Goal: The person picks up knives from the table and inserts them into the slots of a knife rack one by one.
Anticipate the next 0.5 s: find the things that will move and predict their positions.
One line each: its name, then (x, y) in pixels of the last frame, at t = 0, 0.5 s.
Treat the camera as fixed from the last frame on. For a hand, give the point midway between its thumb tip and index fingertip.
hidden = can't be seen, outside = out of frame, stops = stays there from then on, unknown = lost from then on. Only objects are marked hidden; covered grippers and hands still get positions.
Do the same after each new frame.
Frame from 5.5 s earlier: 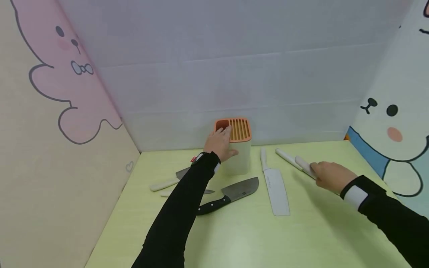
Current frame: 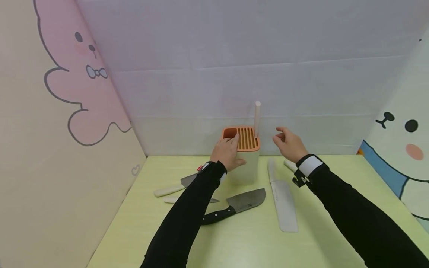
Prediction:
right hand: (274, 132) (287, 159)

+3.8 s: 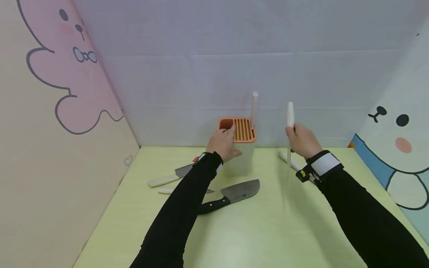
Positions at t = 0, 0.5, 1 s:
all-white cleaver: (290, 147) (295, 116) (291, 93)
right hand: (287, 132) (294, 103) (292, 82)

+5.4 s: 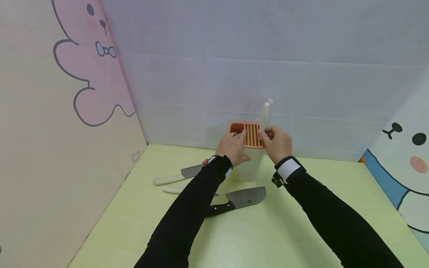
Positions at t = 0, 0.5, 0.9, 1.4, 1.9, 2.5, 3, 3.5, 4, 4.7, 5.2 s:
square-tipped knife with cream handle: (183, 174) (183, 174) (183, 174) (183, 174) (183, 174) (183, 174) (187, 174) (187, 173) (183, 164) (224, 164) (245, 173)
small paring knife with white handle: (173, 191) (173, 191) (173, 191) (173, 191) (173, 191) (173, 191) (192, 192) (192, 191) (215, 187) stops
right hand: (261, 132) (262, 131) (263, 134) (266, 143) (272, 158) (273, 186) (275, 197) (275, 197) (275, 196) (270, 178) (277, 175)

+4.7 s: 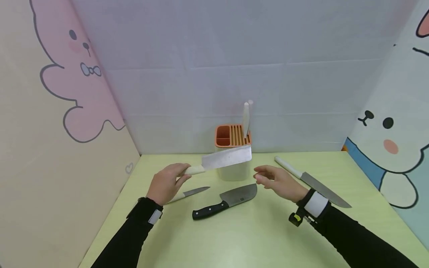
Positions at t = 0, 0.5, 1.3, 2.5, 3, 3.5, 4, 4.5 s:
square-tipped knife with cream handle: (208, 164) (231, 169) (240, 161) (229, 142) (202, 113) (204, 102) (224, 98) (232, 99)
left hand: (189, 173) (206, 178) (200, 164) (212, 142) (194, 111) (203, 99) (224, 96) (233, 99)
right hand: (255, 174) (261, 170) (269, 165) (254, 165) (251, 146) (237, 140) (231, 149) (231, 149)

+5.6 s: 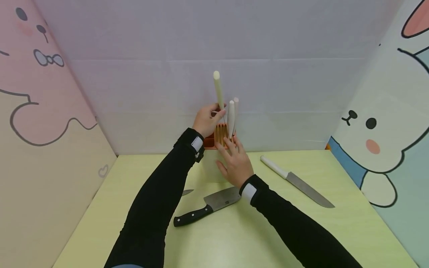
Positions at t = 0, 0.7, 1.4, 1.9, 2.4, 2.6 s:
square-tipped knife with cream handle: (221, 106) (224, 113) stops
left hand: (225, 109) (228, 119) (227, 127) stops

